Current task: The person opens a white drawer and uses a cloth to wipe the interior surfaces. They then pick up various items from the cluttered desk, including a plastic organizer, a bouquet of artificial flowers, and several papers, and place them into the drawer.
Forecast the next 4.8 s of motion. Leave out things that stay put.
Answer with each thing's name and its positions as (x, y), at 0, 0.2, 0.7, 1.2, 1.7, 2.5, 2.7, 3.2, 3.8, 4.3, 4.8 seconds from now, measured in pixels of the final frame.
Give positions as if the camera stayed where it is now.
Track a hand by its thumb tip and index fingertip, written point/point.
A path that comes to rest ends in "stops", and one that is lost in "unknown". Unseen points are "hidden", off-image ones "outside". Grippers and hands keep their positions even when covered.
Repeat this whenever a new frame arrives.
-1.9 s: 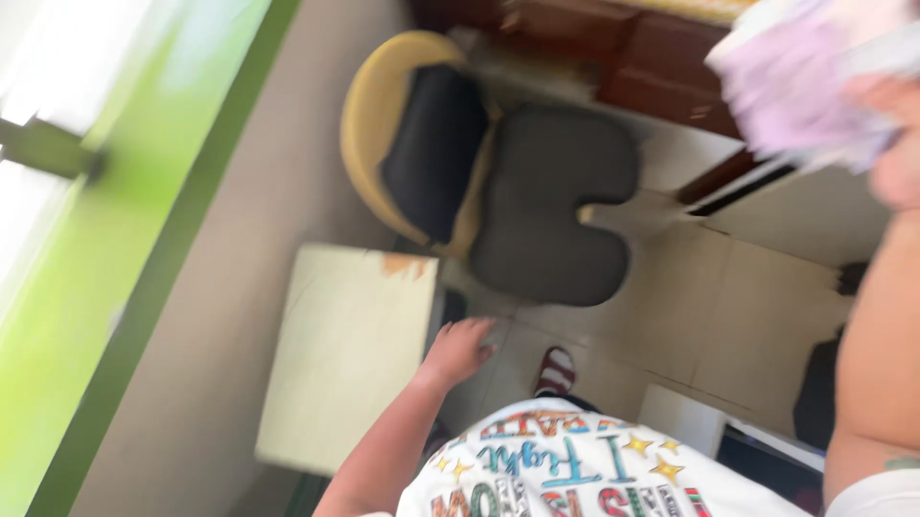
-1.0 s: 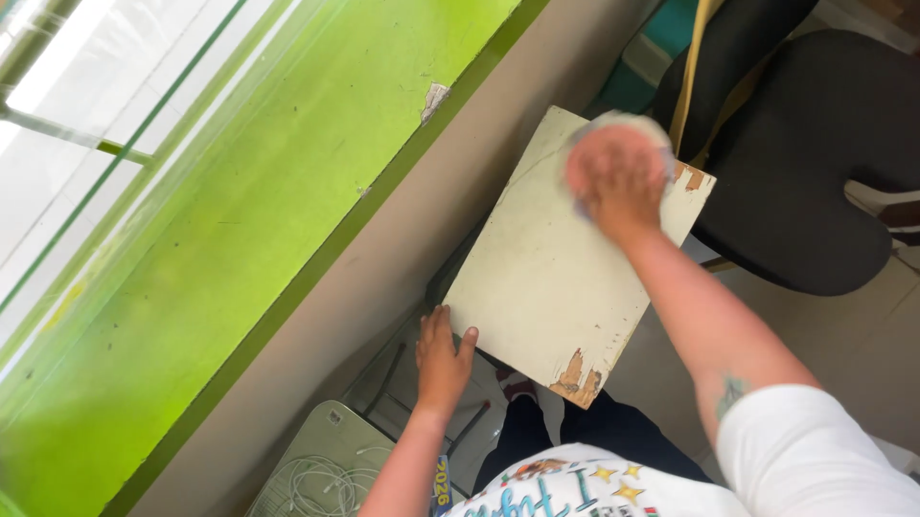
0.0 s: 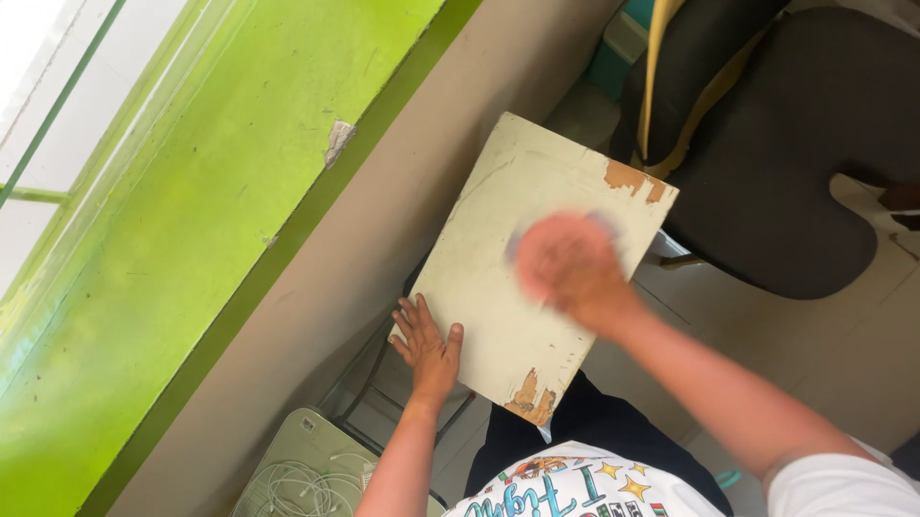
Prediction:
white wooden drawer: (532, 266) (519, 264) (541, 271) (643, 304) (853, 391) outside outside outside outside outside outside
pink and purple cloth: (561, 256) (655, 188) (663, 323) (823, 369) outside outside outside outside outside outside outside
left hand: (459, 326)/(416, 298) (467, 319)/(423, 292) (501, 277)/(467, 264) (591, 308)/(586, 313) (758, 398)/(730, 398) (803, 406)/(779, 412) (821, 418)/(788, 432) (846, 451)/(815, 476) outside outside outside
right hand: (549, 293)/(535, 256) (641, 230)/(639, 211) (632, 319)/(638, 304) (769, 382)/(786, 354) outside outside outside outside outside outside outside

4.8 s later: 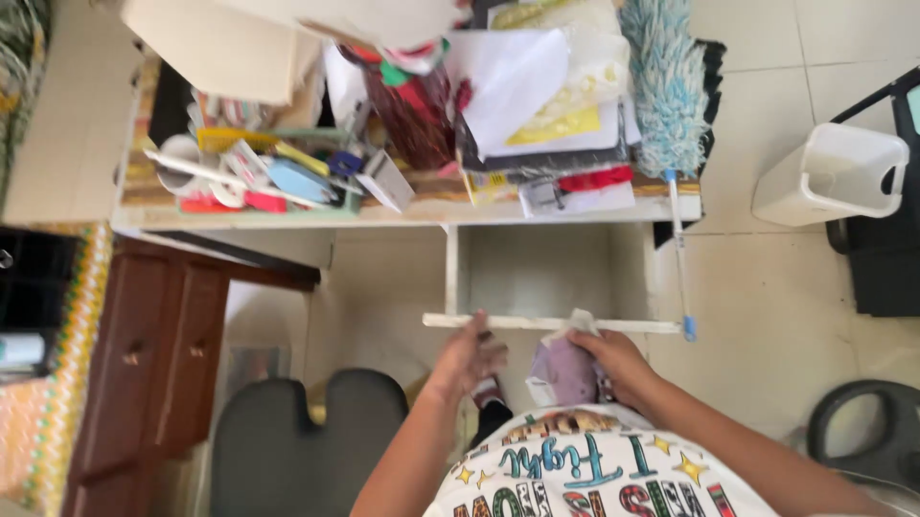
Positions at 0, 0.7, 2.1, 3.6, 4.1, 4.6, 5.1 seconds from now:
white wooden drawer: (553, 276) (529, 272) (529, 272) (552, 260) (551, 248) (535, 253) (535, 253)
pink and purple cloth: (565, 366) (669, 274) (621, 248) (583, 276) (583, 269) (579, 256) (566, 259)
small white box: (385, 181) (385, 181) (407, 171) hidden hidden hidden hidden
small blue ink bottle: (345, 162) (345, 162) (372, 151) (508, 258) (494, 270) (483, 280) (483, 280)
left hand: (474, 309)/(481, 320) (492, 141)/(472, 110) (413, 167)/(330, 141) (496, 270)/(518, 240) (482, 277)/(489, 273) (453, 219)/(452, 216) (317, 184)/(311, 194)
right hand: (574, 333)/(571, 338) (748, 271)/(694, 245) (681, 221)/(636, 214) (582, 280)/(593, 285) (582, 273)/(594, 278) (585, 255)/(598, 270) (578, 255)/(579, 263)

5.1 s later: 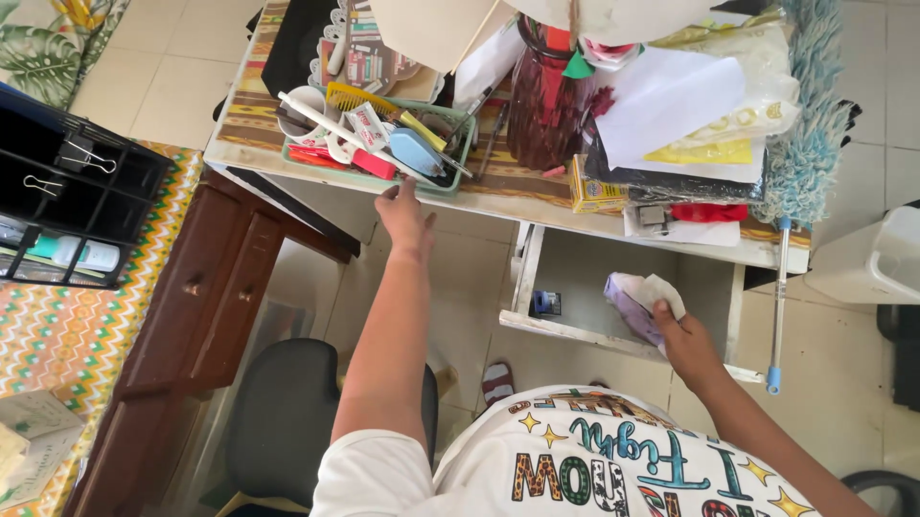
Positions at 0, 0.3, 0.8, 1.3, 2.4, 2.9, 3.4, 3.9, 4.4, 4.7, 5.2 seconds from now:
white wooden drawer: (625, 299) (625, 299) (625, 299) (625, 299) (625, 299) (625, 299) (625, 299) (630, 319) (637, 319) (658, 322) (634, 306)
pink and purple cloth: (643, 306) (653, 315) (655, 316) (624, 281) (466, 297) (379, 210) (503, 312) (610, 382) (611, 405) (616, 433) (631, 421)
green plastic organizer basket: (379, 136) (385, 143) (389, 152) (386, 198) (340, 337) (360, 364) (386, 361) (481, 346) (567, 346) (594, 350) (628, 324)
left hand: (410, 180)/(398, 187) (435, 182)/(409, 190) (432, 197)/(376, 196) (409, 265)/(372, 224) (367, 377)/(345, 351) (380, 407)/(355, 373) (399, 413)/(374, 369) (459, 395)/(445, 345) (513, 386)/(510, 343) (536, 378)/(537, 335) (562, 332)/(580, 307)
right hand: (661, 306)/(651, 312) (673, 314)/(662, 318) (676, 316)/(664, 330) (656, 263)/(635, 268) (457, 270)/(462, 288) (392, 217)/(379, 239) (512, 286)/(508, 302) (621, 387)/(622, 379) (613, 400)/(610, 396) (615, 424)/(607, 399) (656, 455)/(629, 402)

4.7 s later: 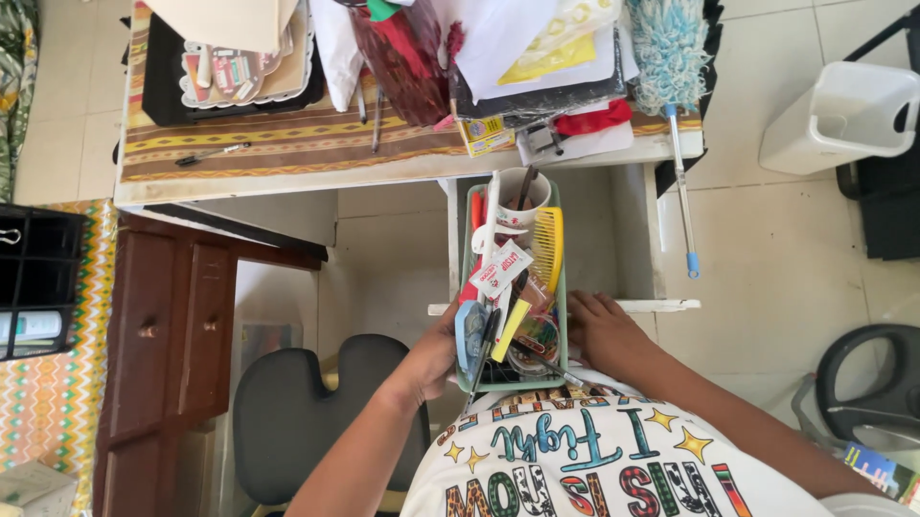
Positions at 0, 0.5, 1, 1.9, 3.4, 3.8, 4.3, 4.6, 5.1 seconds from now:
white wooden drawer: (582, 241) (556, 234) (579, 256) stops
pink and purple cloth: (578, 359) (590, 344) (609, 340) (603, 332) (639, 320) (607, 289) (561, 254) (539, 256) (549, 271)
green plastic organizer basket: (512, 284) (539, 252) (557, 229) (540, 227) (617, 220) stops
paper-wrapped flower bouquet: (338, 57) (338, 57) (338, 57) (338, 57) (338, 57) (338, 57) (338, 57) (362, 87) (367, 95)
left hand: (477, 328)/(473, 289) (492, 278)/(509, 250) (508, 235)/(526, 217) (505, 231)/(513, 212) (543, 219)/(546, 233) (550, 271)/(555, 269) (433, 227)/(421, 202) (394, 137)/(358, 110) (386, 118)/(361, 96)
right hand: (574, 351)/(564, 330) (620, 369)/(583, 327) (629, 369)/(603, 323) (627, 359)/(593, 309) (655, 341)/(645, 317) (630, 290)/(612, 270) (574, 260)/(576, 259) (552, 261)/(555, 261) (562, 273)/(565, 272)

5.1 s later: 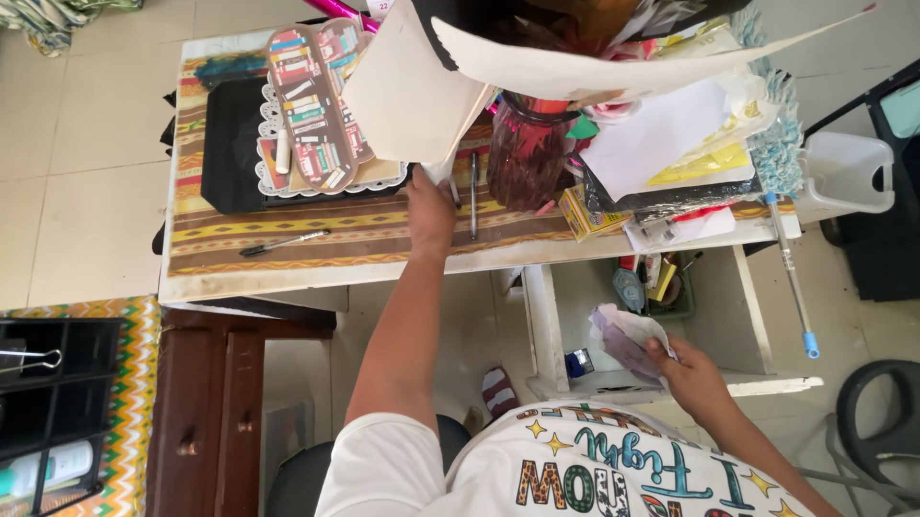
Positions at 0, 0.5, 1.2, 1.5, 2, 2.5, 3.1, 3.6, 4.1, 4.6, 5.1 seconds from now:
pink and purple cloth: (630, 340) (642, 316) (728, 293) (729, 354) (720, 348) (735, 379) (701, 367) (729, 317) (716, 295) stops
paper-wrapped flower bouquet: (443, 169) (485, 293) (809, 398) (765, 318) (790, 314) (808, 331) (776, 344) (725, 310) (614, 269) hidden hidden
left hand: (446, 186)/(420, 165) (516, 347)/(495, 328) (705, 405)/(666, 338) (724, 371)/(658, 308) (740, 374)/(667, 311) (747, 392)/(677, 312) (724, 389)/(659, 314) (668, 347)/(651, 299) (607, 298)/(578, 277) (564, 265)/(569, 235) (581, 258)/(577, 225)
right hand: (651, 344)/(643, 339) (666, 313)/(645, 312) (771, 309)/(704, 310) (757, 334)/(699, 334) (743, 353)/(690, 357) (767, 337)/(709, 342) (728, 343)/(694, 359) (735, 329)/(727, 329) (727, 305)/(721, 315) (720, 303)/(716, 313) (724, 307)/(722, 306)

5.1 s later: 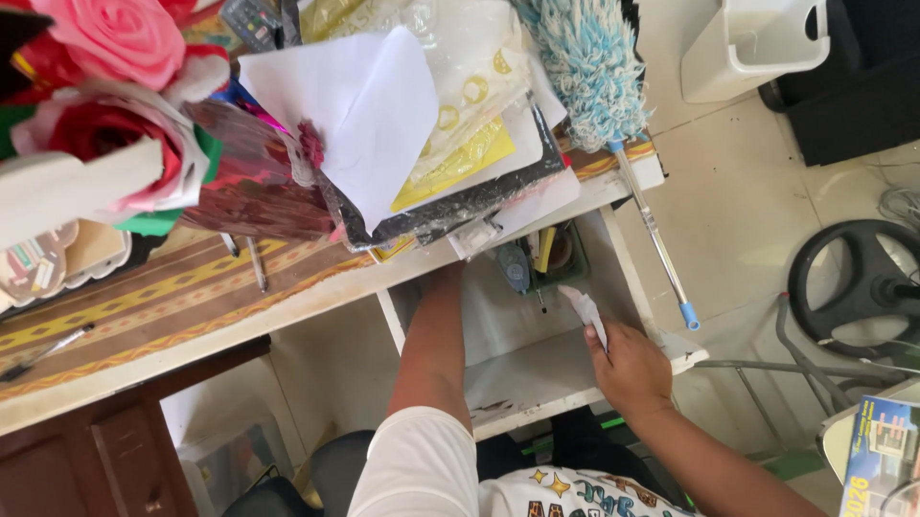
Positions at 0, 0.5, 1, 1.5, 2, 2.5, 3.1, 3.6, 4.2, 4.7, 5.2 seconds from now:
pink and purple cloth: (584, 312) (575, 293) (643, 318) (674, 366) (621, 369) (486, 380) (460, 365) (467, 350) (467, 349) (478, 349) (479, 349)
small white box: hidden (461, 339) (485, 345) (523, 333) (561, 321) (598, 309) stops
small blue ink bottle: hidden hidden (490, 337) (577, 289) (600, 292) (623, 294) stops
light gray pen: (230, 244) (230, 244) (230, 244) (230, 244) (230, 244) (230, 244) (230, 244) (230, 244) (230, 244) (255, 212) (267, 191)
dark gray pen: (257, 264) (257, 264) (257, 264) (257, 264) (257, 264) (257, 264) (257, 264) (257, 264) (257, 264) (278, 214) (271, 184)
left hand: (465, 255)/(454, 218) (449, 288)/(448, 271) (492, 323)/(486, 285) (580, 329)/(599, 313) (564, 355)/(554, 312) (334, 371)/(281, 363) (234, 290)/(213, 276) (306, 300)/(305, 302) (289, 279)/(244, 262) (295, 245)/(286, 236) (285, 227)/(278, 223)
right hand: (591, 329)/(597, 319) (581, 313)/(586, 298) (687, 348)/(666, 326) (718, 415)/(697, 378) (666, 406)/(642, 366) (516, 368)/(501, 357) (480, 360)/(471, 344) (476, 337)/(471, 325) (488, 337)/(476, 326) (498, 341)/(491, 327) (495, 338)/(489, 328)

